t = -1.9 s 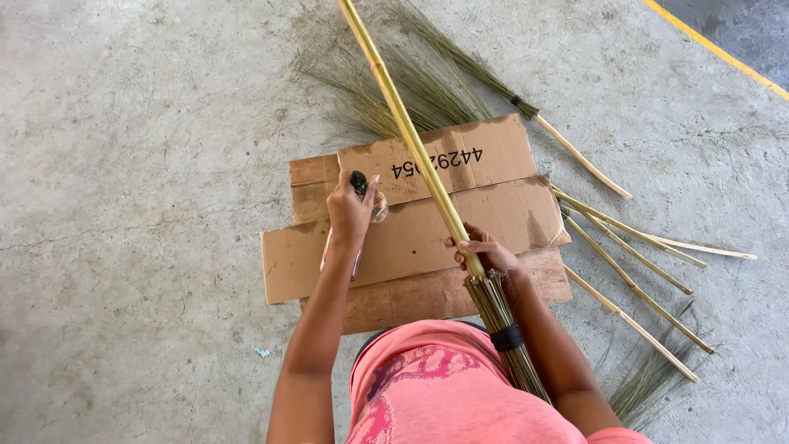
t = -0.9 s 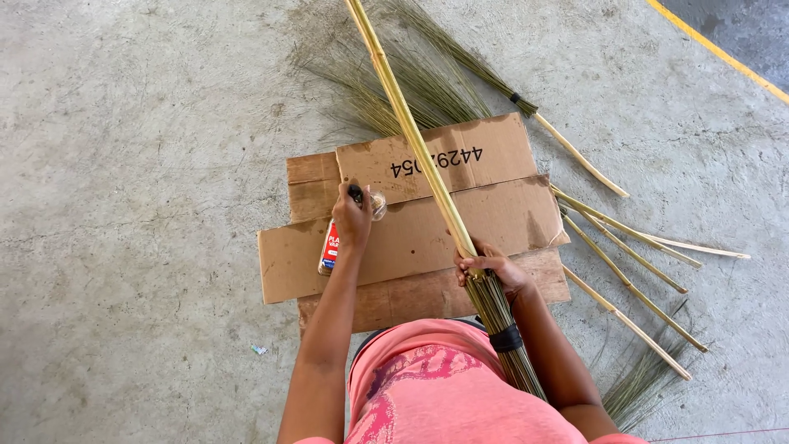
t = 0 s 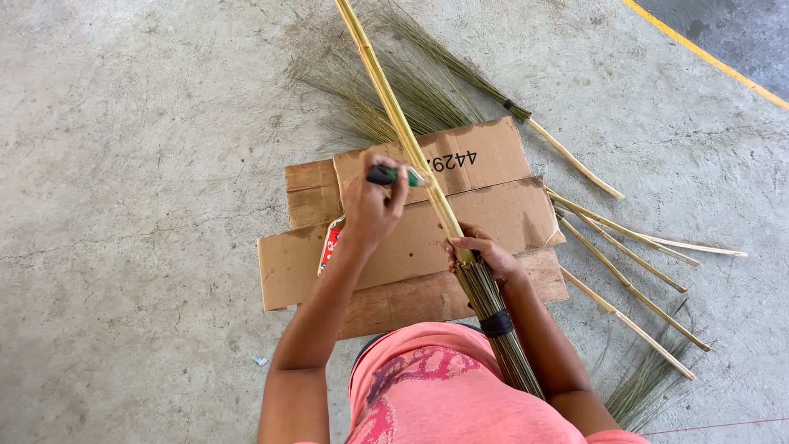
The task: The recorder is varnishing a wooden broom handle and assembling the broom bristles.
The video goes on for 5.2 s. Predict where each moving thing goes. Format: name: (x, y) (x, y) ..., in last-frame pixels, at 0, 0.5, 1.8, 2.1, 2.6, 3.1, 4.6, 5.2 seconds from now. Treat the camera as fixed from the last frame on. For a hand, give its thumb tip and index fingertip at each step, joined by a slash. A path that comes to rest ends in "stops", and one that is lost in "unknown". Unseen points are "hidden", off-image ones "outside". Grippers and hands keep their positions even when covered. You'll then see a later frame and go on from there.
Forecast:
stick broom with wooden handle: (456, 238) (452, 240) (450, 243) (451, 239) (455, 236) (462, 240) (471, 234) (478, 228)
green and black paintbrush: (397, 176) (441, 168) (412, 179) (404, 165) (407, 179) (427, 188) (410, 178) (413, 180)
left hand: (402, 165)/(390, 166) (450, 167)/(441, 160) (422, 174)/(409, 174) (419, 158)/(407, 159) (422, 173)/(411, 176) (436, 186)/(426, 185) (423, 177)/(417, 177) (421, 179)/(409, 176)
right hand: (454, 238)/(444, 228) (446, 247)/(437, 230) (446, 251)/(440, 243) (453, 244)/(450, 217) (458, 248)/(443, 226) (453, 256)/(451, 213) (476, 236)/(459, 220) (491, 225)/(460, 217)

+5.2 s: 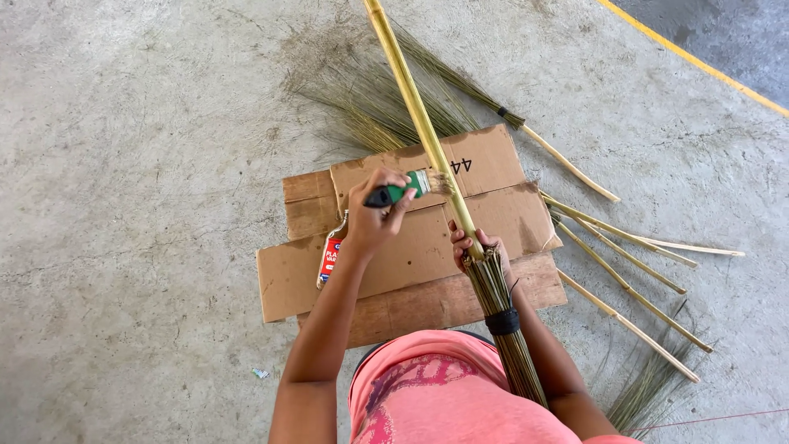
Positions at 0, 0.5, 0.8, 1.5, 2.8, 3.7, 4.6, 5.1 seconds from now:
stick broom with wooden handle: (471, 236) (467, 234) (467, 240) (463, 240) (453, 244) (455, 253) (434, 248) (441, 235)
green and black paintbrush: (404, 190) (371, 179) (359, 210) (358, 213) (418, 191) (408, 186) (394, 220) (388, 195)
left hand: (412, 189)/(401, 186) (380, 177)/(369, 178) (369, 202)/(353, 203) (365, 206)/(353, 206) (426, 194)/(417, 189) (415, 176)/(408, 176) (407, 219)/(395, 214) (403, 197)/(387, 192)
right hand: (483, 232)/(452, 225) (479, 229)/(450, 222) (467, 244)/(458, 226) (464, 244)/(448, 227) (458, 235)/(443, 232) (486, 251)/(447, 252) (459, 293)/(438, 252) (473, 253)/(449, 230)

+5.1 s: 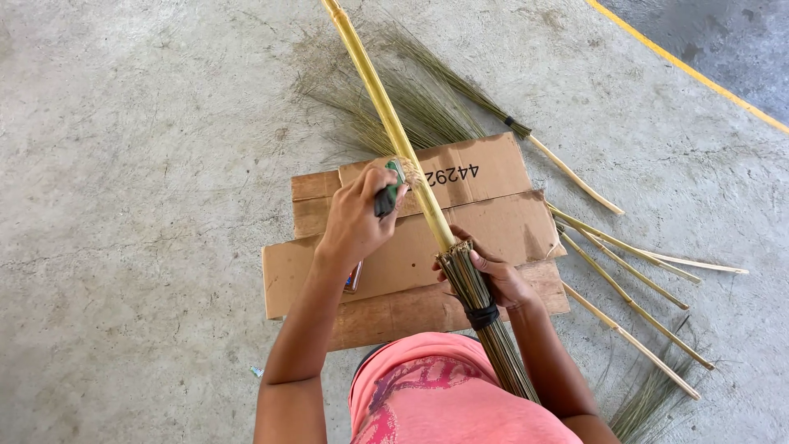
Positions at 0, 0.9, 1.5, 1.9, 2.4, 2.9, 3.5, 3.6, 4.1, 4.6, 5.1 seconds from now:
stick broom with wooden handle: (443, 232) (445, 223) (439, 229) (445, 225) (438, 225) (433, 227) (442, 226) (443, 226) (444, 227) (443, 209) (442, 212)
green and black paintbrush: (392, 187) (395, 197) (408, 212) (416, 206) (418, 214) (400, 208) (354, 204) (356, 207) (351, 206) (369, 186) (397, 183)
left hand: (406, 191)/(391, 184) (410, 194)/(397, 189) (422, 210)/(410, 207) (433, 207)/(419, 203) (431, 207)/(419, 208) (415, 206)/(405, 200) (363, 195)/(346, 192) (364, 201)/(349, 198) (357, 196)/(345, 197) (370, 180)/(363, 177) (406, 180)/(392, 174)
right hand: (474, 249)/(451, 227) (453, 259)/(450, 230) (456, 269)/(442, 261) (444, 272)/(461, 236) (442, 270)/(453, 232) (439, 275)/(449, 242) (447, 269)/(453, 246) (447, 269)/(454, 243) (449, 269)/(456, 245) (447, 259)/(459, 229) (446, 259)/(445, 249)

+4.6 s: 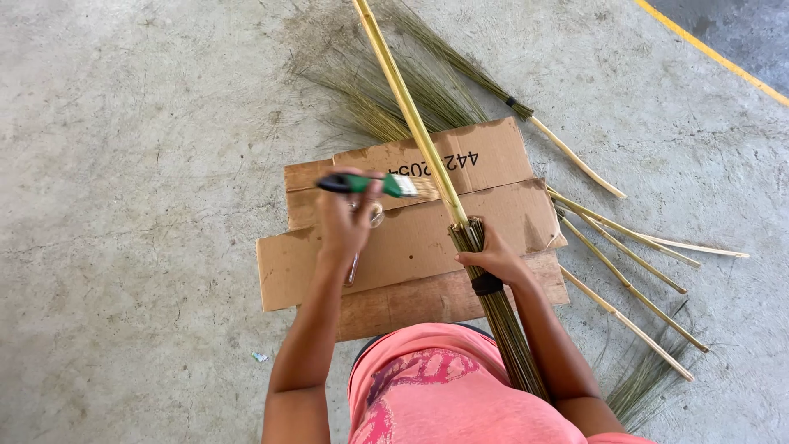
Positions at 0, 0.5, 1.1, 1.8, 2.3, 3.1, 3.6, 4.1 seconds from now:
green and black paintbrush: (376, 185) (408, 184) (441, 201) (434, 200) (434, 205) (398, 192) (433, 209) (428, 208)
left hand: (377, 180)/(369, 175) (417, 181)/(402, 173) (456, 204)/(443, 196) (443, 196)/(428, 192) (448, 204)/(432, 197) (409, 185)/(394, 181) (447, 209)/(432, 200) (443, 209)/(430, 207)
right hand: (457, 257)/(469, 224) (456, 258)/(454, 246) (456, 266)/(457, 251) (467, 273)/(460, 232) (465, 268)/(462, 247) (476, 265)/(456, 252) (458, 273)/(458, 233) (453, 273)/(461, 235)

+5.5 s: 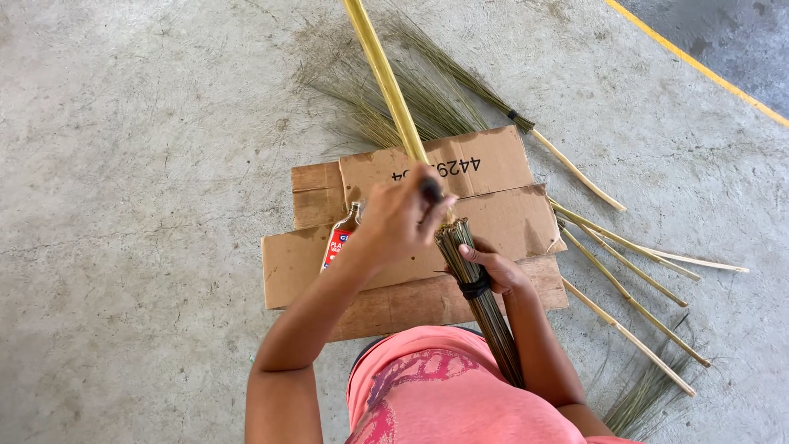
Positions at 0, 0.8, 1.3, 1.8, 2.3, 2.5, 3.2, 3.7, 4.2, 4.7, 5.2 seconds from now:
green and black paintbrush: (433, 192) (423, 193) (436, 210) (450, 231) (425, 199) (399, 158) (434, 212) (453, 236) (434, 215) (411, 179) (418, 183)
left hand: (449, 194)/(431, 186) (437, 185)/(424, 184) (450, 212)/(434, 203) (450, 224)/(443, 216) (441, 206)/(430, 201) (415, 153)/(404, 156) (444, 210)/(429, 205) (455, 228)/(448, 224) (440, 216)/(440, 207) (418, 180)/(418, 179) (434, 185)/(425, 184)
right hand: (463, 245)/(455, 241) (448, 259)/(464, 225) (437, 269)/(449, 242) (442, 263)/(452, 233) (463, 244)/(449, 235) (462, 250)/(451, 237) (449, 251)/(445, 242) (446, 253)/(447, 235) (440, 260)/(443, 240) (435, 254)/(449, 227) (434, 252)/(456, 220)

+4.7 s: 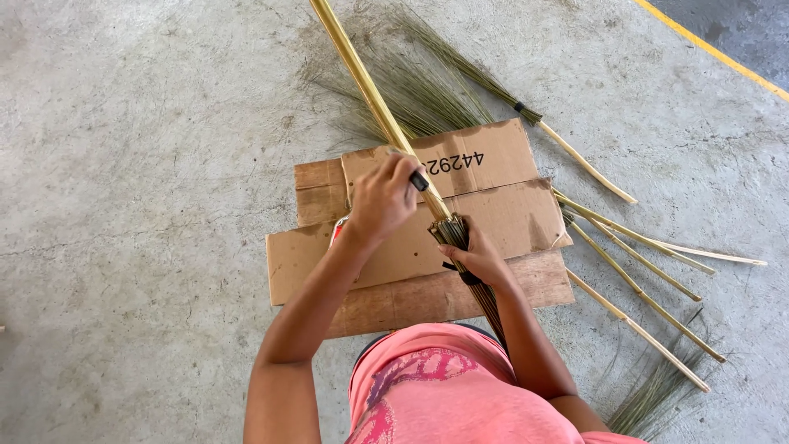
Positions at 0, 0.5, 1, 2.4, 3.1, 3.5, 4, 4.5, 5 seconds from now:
stick broom with wooden handle: (435, 202) (439, 204) (436, 205) (451, 207) (440, 197) (431, 206) (434, 204) (433, 206) (423, 219)
green and black paintbrush: (412, 174) (418, 178) (359, 148) (352, 182) (415, 183) (401, 180) (403, 196) (413, 200) (418, 217)
left hand: (419, 174)/(419, 174) (434, 179)/(426, 179) (368, 149)/(364, 144) (352, 174)/(341, 174) (430, 180)/(416, 175) (418, 175)/(407, 173) (418, 190)/(404, 188) (424, 196)/(410, 191) (433, 211)/(416, 206)
right hand: (440, 248)/(454, 221) (439, 247)/(461, 213) (440, 249)/(457, 219) (449, 252)/(458, 231) (451, 234)/(455, 212) (444, 249)/(444, 231) (443, 246)/(440, 230) (460, 232)/(448, 215) (452, 254)/(441, 239)

